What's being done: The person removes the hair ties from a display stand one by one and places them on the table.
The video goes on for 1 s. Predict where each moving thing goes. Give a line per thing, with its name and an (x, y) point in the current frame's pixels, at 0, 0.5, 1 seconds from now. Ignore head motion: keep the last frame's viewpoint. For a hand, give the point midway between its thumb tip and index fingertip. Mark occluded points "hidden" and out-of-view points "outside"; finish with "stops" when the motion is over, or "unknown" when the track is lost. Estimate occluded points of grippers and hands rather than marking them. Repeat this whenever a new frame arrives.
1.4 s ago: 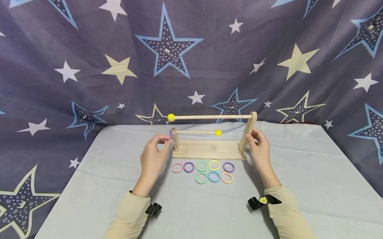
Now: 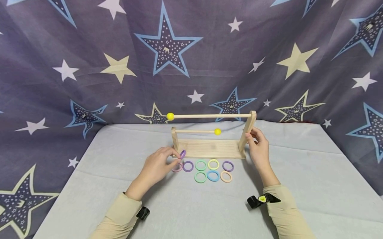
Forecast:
purple hair tie: (183, 155) (187, 164) (187, 173)
left hand: (177, 160) (179, 168) (179, 173)

